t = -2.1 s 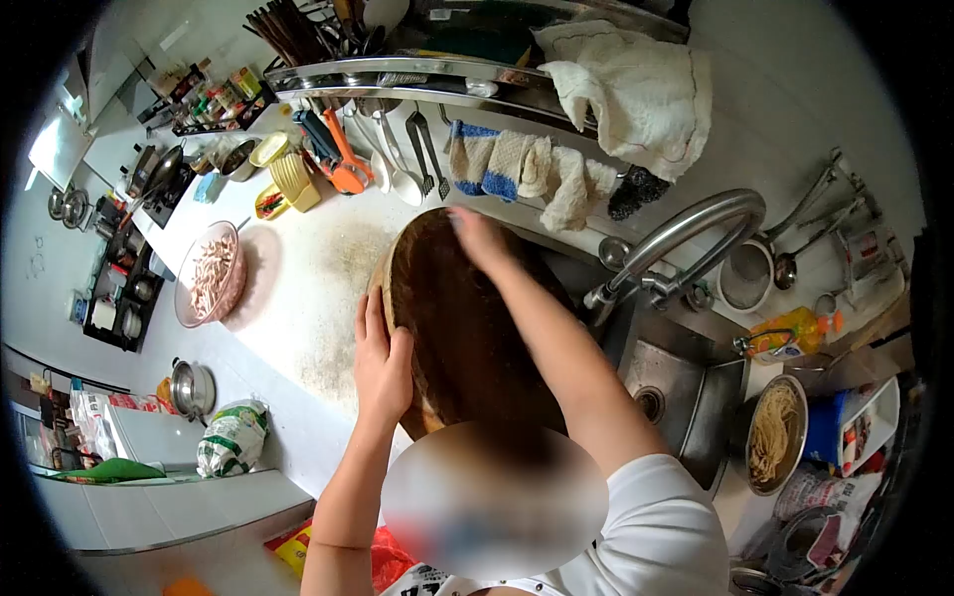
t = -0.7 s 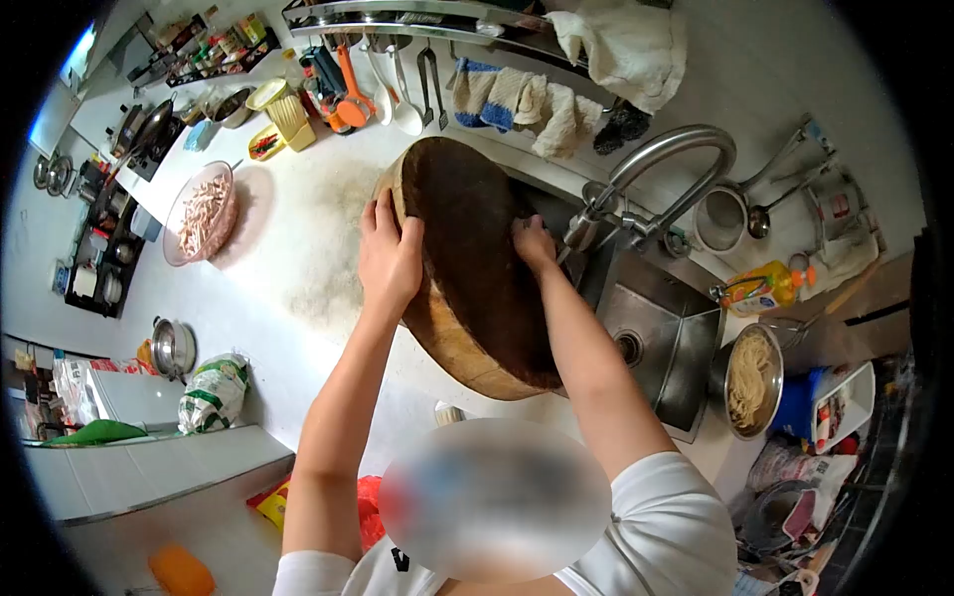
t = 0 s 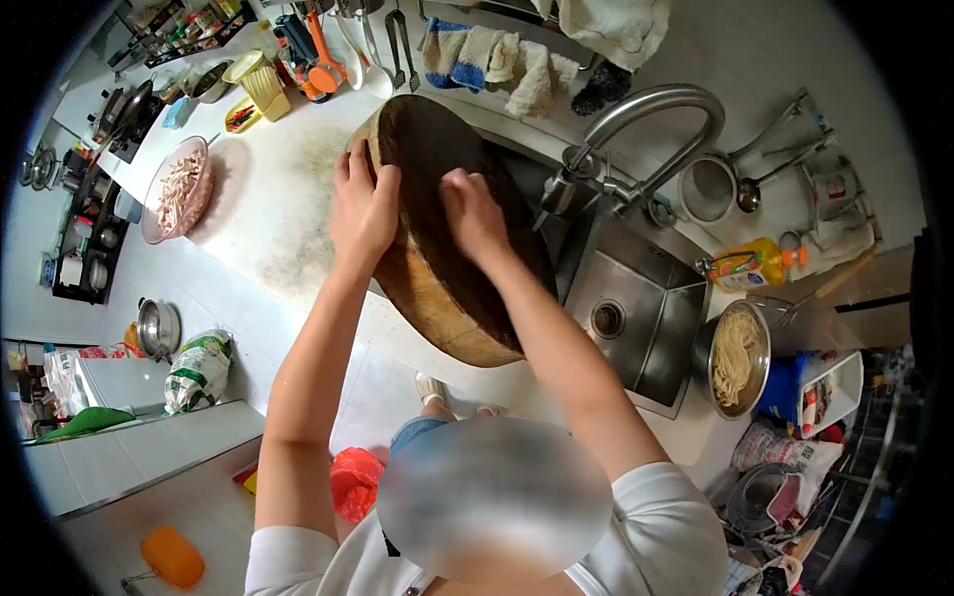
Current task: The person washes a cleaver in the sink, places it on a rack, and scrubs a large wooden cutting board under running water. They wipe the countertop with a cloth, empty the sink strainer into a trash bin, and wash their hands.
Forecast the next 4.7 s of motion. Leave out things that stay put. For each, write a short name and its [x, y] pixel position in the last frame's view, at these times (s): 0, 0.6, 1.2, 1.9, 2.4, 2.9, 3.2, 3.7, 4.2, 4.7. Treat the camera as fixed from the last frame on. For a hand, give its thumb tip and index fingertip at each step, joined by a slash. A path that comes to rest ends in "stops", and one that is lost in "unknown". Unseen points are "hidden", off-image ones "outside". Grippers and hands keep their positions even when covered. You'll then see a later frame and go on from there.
round wooden cutting board: [447, 235] [464, 232] [461, 235] [464, 234] [461, 218] [459, 206] [451, 200] [452, 209] [454, 218] [455, 228]
small blue-gray scrubbing rag: [452, 179] [498, 263] [546, 281] [503, 281] [492, 191] [477, 162] hidden hidden hidden hidden
left hand: [387, 169]/[358, 143] [386, 169]/[358, 143] [373, 176]/[350, 150] [367, 182]/[352, 157] [367, 183]/[352, 158] [367, 185]/[352, 156] [360, 190]/[345, 158] stops
right hand: [449, 188]/[447, 185] [504, 268]/[503, 254] [541, 282]/[542, 278] [497, 296]/[497, 288] [487, 200]/[489, 196] [474, 178]/[477, 174] [543, 209]/[548, 206] [518, 219]/[515, 204] [508, 276]/[498, 256] [530, 255]/[522, 241]

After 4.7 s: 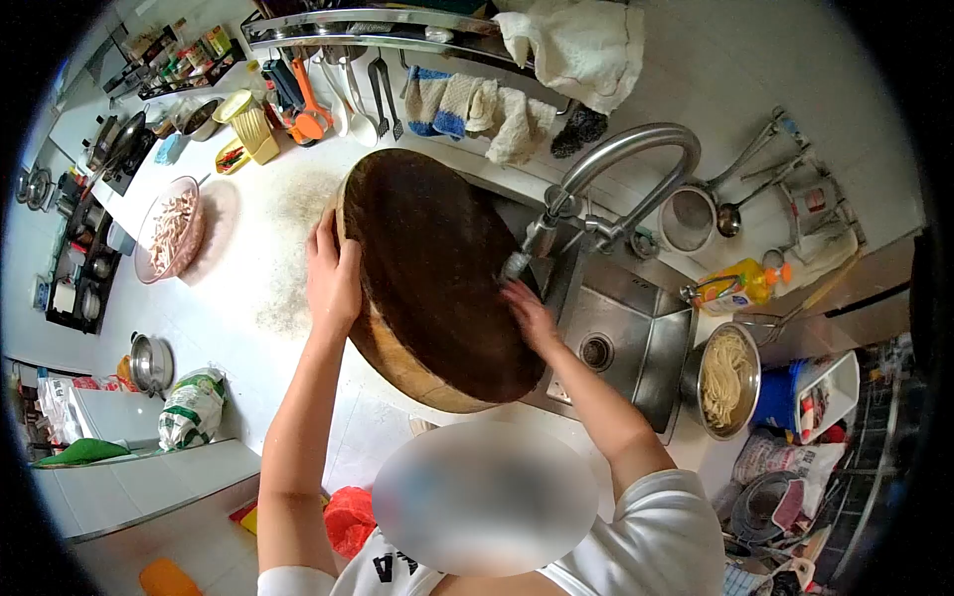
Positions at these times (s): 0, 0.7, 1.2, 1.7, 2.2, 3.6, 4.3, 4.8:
round wooden cutting board: [440, 280] [433, 283] [428, 286] [422, 290] [419, 291] [426, 296] stops
steel faucet spray head: [537, 238] [537, 238] [457, 217] [447, 215] [456, 190] [453, 259] [498, 286] [454, 255]
right hand: [515, 299]/[507, 285] [585, 274]/[600, 254] [479, 210]/[480, 198] [480, 203]/[475, 192] [475, 182]/[485, 171] [494, 224]/[481, 228] [515, 254]/[518, 250] [470, 236]/[470, 220]

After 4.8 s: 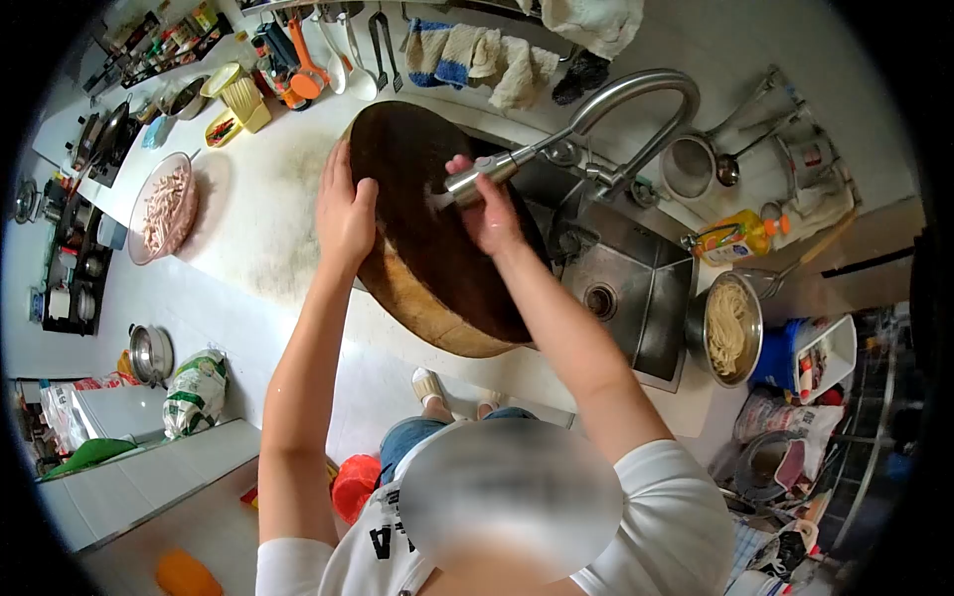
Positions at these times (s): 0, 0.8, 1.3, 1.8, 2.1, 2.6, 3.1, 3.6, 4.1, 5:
round wooden cutting board: [444, 231] [459, 209] [454, 198] [472, 181] [478, 192] [461, 211] [435, 234] [434, 240] stops
steel faucet spray head: [474, 182] [577, 119] [577, 119] [577, 119] [577, 119] [557, 156] [470, 161] [480, 176] [504, 163] [527, 188]
left hand: [365, 181]/[344, 142] [370, 181]/[353, 139] [378, 174]/[366, 131] [426, 170]/[422, 175] [423, 165]/[419, 172] [387, 177]/[385, 140] [332, 266]/[330, 237] [437, 208]/[409, 187] [426, 152]/[399, 131] [390, 209]/[367, 186]
right hand: [479, 176]/[478, 161] [449, 168]/[453, 149] [449, 200]/[451, 171] [477, 179]/[478, 170] [535, 201]/[529, 200] [557, 179]/[553, 170] [499, 165]/[510, 150] [508, 169]/[519, 155] [516, 163]/[530, 150] [520, 188]/[528, 173]

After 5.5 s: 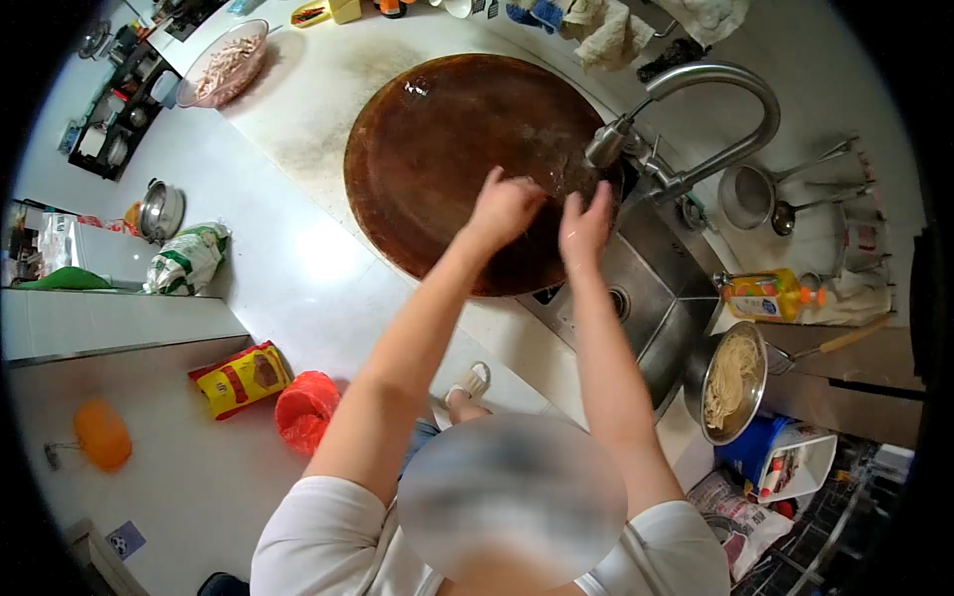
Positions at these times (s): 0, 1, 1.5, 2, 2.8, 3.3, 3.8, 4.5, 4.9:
round wooden cutting board: [477, 171] [486, 174] [492, 168] [505, 143] [510, 113] [531, 101] [509, 122] stops
steel faucet spray head: [607, 145] [607, 145] [607, 145] [607, 145] [607, 145] [600, 141] [619, 143] [593, 127] [604, 107]
left hand: [538, 203]/[539, 196] [358, 151]/[367, 151] [365, 115]/[368, 127] [470, 79]/[427, 69] [513, 73]/[482, 24] [510, 52]/[493, 19] [489, 43]/[486, 16] stops
right hand: [574, 192]/[605, 181] [594, 221]/[615, 212] [582, 228]/[599, 219] [549, 148]/[547, 144] [544, 149]/[539, 142] [600, 150]/[606, 127] [573, 160]/[566, 160] [562, 120]/[587, 121] [596, 88]/[585, 92]

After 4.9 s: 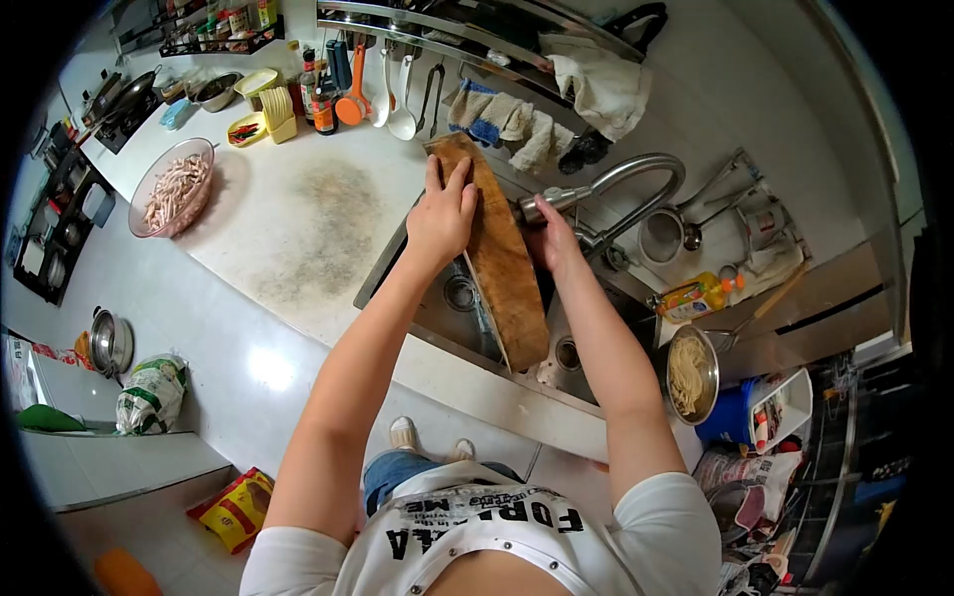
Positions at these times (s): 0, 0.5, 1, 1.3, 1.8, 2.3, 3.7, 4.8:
round wooden cutting board: [496, 256] [495, 259] [495, 259] [497, 261] [501, 271] [489, 238] [488, 239] [478, 222]
steel faucet spray head: [540, 206] [538, 184] [539, 185] [537, 193] [549, 223] stops
left hand: [471, 188]/[462, 161] [472, 186]/[462, 160] [471, 189]/[462, 161] [470, 189]/[459, 160] [501, 187]/[480, 153] [488, 158]/[496, 150] [439, 188]/[469, 194] [500, 106]/[485, 99]
right hand: [537, 196]/[525, 198] [552, 163]/[534, 166] [553, 166]/[535, 167] [549, 172]/[532, 173] [512, 206]/[505, 209] [489, 312]/[506, 274] [513, 359]/[557, 332] [456, 220]/[477, 158]

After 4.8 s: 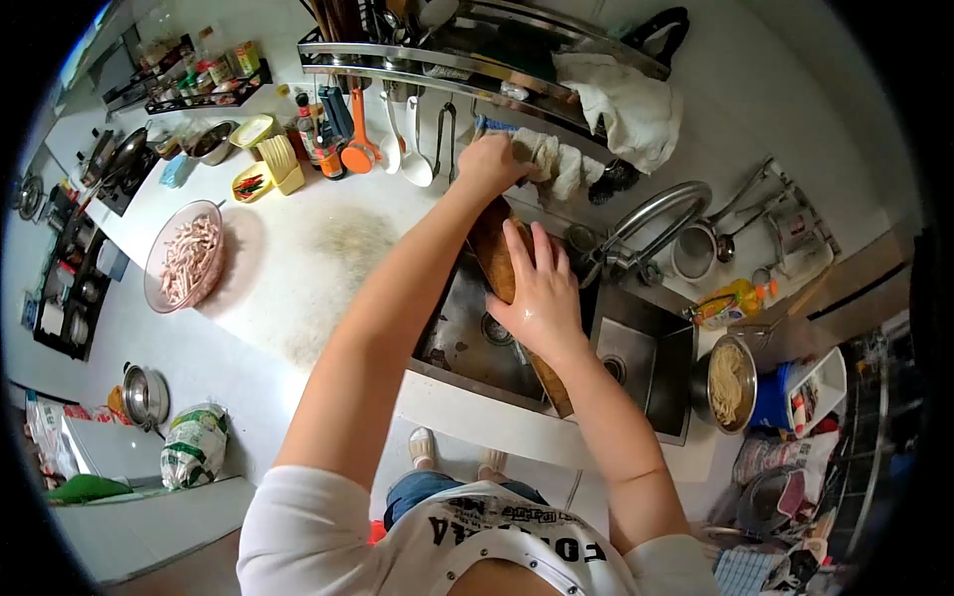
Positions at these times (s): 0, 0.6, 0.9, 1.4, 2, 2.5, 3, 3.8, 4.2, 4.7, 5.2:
round wooden cutting board: [522, 298] [506, 294] [491, 301] [468, 281] [449, 250] [459, 237] [456, 236] [462, 235] [463, 236] [461, 234] [451, 251]
blue and cream striped cloth: [499, 136] [499, 133] [442, 171] [382, 338] [288, 266] [278, 225] [360, 217] [407, 221] [357, 173] [413, 206] [402, 289]
left hand: [523, 148]/[505, 140] [522, 153]/[506, 151] [404, 158]/[403, 174] [395, 359]/[399, 330] [303, 254]/[293, 242] [287, 202]/[269, 200] [372, 200]/[372, 188] [421, 204]/[418, 200] [372, 151]/[359, 142] [430, 207]/[433, 199] [383, 266]/[400, 251]
right hand: [497, 296]/[513, 227] [478, 272]/[488, 219] [477, 267]/[491, 219] [476, 265]/[479, 216] [477, 264]/[476, 215] [473, 262]/[497, 223] [466, 262]/[494, 222] [468, 260]/[498, 224] [472, 259]/[500, 222] [470, 264]/[494, 224] [477, 263]/[478, 223]

